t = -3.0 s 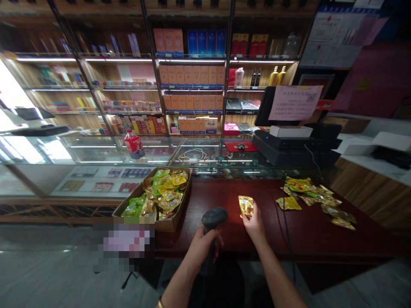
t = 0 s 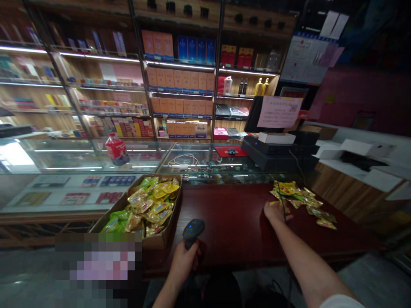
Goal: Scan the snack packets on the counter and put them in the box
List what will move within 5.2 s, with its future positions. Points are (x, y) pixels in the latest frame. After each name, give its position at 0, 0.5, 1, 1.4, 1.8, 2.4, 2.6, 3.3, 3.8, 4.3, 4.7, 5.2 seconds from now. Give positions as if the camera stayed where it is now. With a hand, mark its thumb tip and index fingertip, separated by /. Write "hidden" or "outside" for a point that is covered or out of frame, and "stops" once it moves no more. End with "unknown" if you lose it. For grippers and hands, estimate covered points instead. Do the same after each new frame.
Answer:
black barcode scanner: (193, 233) (196, 240) (198, 242) (199, 243) (199, 242) (199, 242) (199, 243) (202, 241) (201, 245) (201, 246) (201, 244) (201, 243)
yellow snack packet: (245, 214) (227, 217) (227, 214) (227, 215) (226, 216) (226, 217) stops
left hand: (201, 239)/(198, 251) (204, 247)/(200, 256) (205, 251)/(201, 265) (205, 253)/(201, 265) (205, 253)/(201, 263) (203, 254)/(201, 261) (203, 255)/(201, 263) (204, 253)/(202, 257) (203, 260)/(202, 263) (204, 262)/(202, 265) (203, 261)/(202, 265) (204, 254)/(203, 258)

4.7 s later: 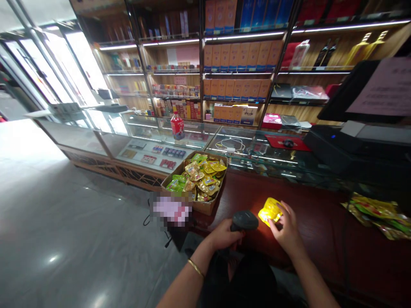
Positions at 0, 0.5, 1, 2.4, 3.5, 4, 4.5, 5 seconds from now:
black barcode scanner: (243, 222) (244, 221) (244, 222) (239, 236) (254, 234) (259, 236) (264, 240) (268, 226)
yellow snack packet: (270, 211) (271, 210) (270, 211) (268, 227) (272, 214) stops
left hand: (245, 237)/(242, 239) (246, 232)/(243, 234) (246, 234)/(241, 239) (248, 248)/(247, 255) (269, 246)/(256, 246) (277, 250)/(262, 242) (282, 252)/(266, 249) (280, 231)/(270, 235)
right hand: (270, 218)/(276, 203) (271, 217)/(277, 202) (271, 217)/(277, 202) (272, 238)/(269, 230) (270, 218)/(268, 216) (271, 220)/(267, 216) (270, 223)/(266, 217) (268, 224)/(264, 220)

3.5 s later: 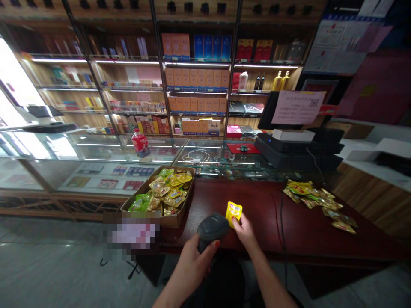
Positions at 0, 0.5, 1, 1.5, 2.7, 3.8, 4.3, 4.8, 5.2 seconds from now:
black barcode scanner: (211, 233) (215, 234) (220, 236) (226, 223) (196, 222) hidden (197, 210) (195, 217) (197, 218)
yellow snack packet: (234, 213) (233, 214) (233, 213) (233, 214) (213, 192) hidden hidden hidden hidden
left hand: (221, 239)/(215, 244) (226, 240)/(219, 239) (231, 241)/(224, 243) (234, 225)/(229, 231) (204, 227)/(201, 229) unknown
right hand: (232, 217)/(231, 215) (233, 218)/(230, 216) (232, 221)/(230, 216) (231, 223)/(228, 221) (216, 193)/(216, 186) (266, 183)/(276, 182) (298, 180)/(309, 182) (274, 196)/(279, 190) (261, 214)/(261, 208)

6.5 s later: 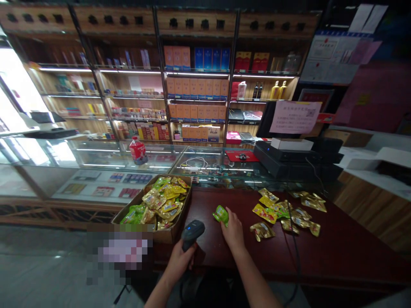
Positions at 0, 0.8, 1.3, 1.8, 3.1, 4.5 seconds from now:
black barcode scanner: (192, 234) (202, 229) (207, 224) (209, 222) (194, 231) (220, 232)
green snack packet: (221, 215) (221, 217) (223, 217) (223, 217) (183, 184) hidden
gold snack packet: (262, 231) (262, 231) (262, 231) (262, 231) (262, 231) (241, 225)
left hand: (200, 242)/(194, 246) (210, 239)/(204, 246) (217, 229)/(212, 239) (218, 229)/(215, 237) (202, 234)/(202, 241) (225, 246)/(223, 247)
right hand: (223, 220)/(224, 208) (220, 221)/(221, 216) (221, 221)/(222, 216) (221, 221)/(222, 214) (187, 185)/(188, 180) (241, 232)/(246, 216)

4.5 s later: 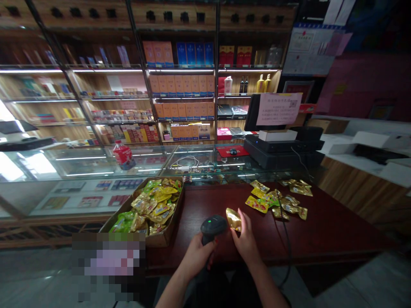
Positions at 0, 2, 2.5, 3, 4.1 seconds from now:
black barcode scanner: (213, 229) (198, 232) (193, 233) (191, 231) (190, 229)
gold snack packet: (234, 219) (180, 184) (180, 184) (180, 184) hidden
yellow and red snack packet: (256, 204) hidden (218, 217) (196, 191) hidden
left hand: (219, 242)/(216, 243) (205, 242)/(203, 243) (200, 240)/(199, 248) (199, 236)/(199, 242) (198, 236)/(198, 244)

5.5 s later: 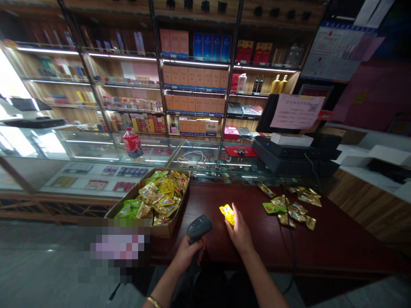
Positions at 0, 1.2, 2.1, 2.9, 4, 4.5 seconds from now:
black barcode scanner: (198, 230) (202, 230) (204, 231) (211, 230) (195, 223) (196, 227)
yellow snack packet: (227, 214) (220, 219) hidden (232, 217) hidden hidden
green snack packet: (274, 207) (274, 207) (274, 207) (274, 207) (268, 206) (238, 215)
left hand: (206, 238)/(204, 247) (209, 239)/(205, 246) (211, 242)/(210, 240) (217, 242)/(214, 242) (202, 233)/(199, 238) (204, 237)/(201, 241)
right hand: (229, 219)/(232, 203) (223, 225)/(221, 210) unknown

